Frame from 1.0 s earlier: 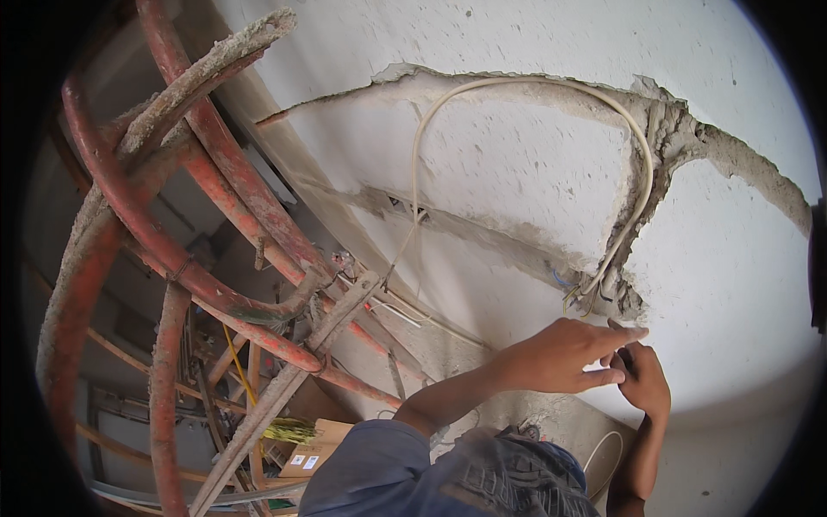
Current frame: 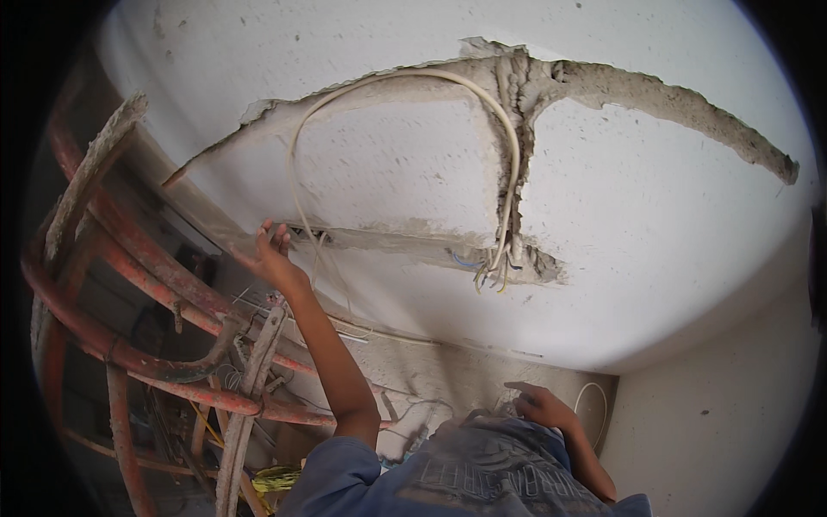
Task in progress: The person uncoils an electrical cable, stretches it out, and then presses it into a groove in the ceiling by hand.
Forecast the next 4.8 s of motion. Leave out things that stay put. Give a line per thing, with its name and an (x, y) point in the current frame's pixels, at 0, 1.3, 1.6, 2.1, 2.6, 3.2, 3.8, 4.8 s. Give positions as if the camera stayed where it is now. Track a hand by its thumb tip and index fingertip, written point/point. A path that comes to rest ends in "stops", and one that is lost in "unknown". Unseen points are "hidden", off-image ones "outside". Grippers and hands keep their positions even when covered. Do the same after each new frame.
left hand: (261, 230)/(233, 246) (472, 392)/(468, 389) (468, 396)/(465, 392) (472, 402)/(469, 398) (472, 405)/(470, 401) (477, 398)/(473, 395) (472, 403)/(469, 400) (471, 407)/(468, 404)
right hand: (518, 402)/(509, 385) (518, 407)/(512, 390) (522, 401)/(518, 384) (513, 408)/(504, 392) (493, 441)/(473, 431) (495, 428)/(480, 417) (533, 399)/(534, 389) (548, 418)/(546, 414)

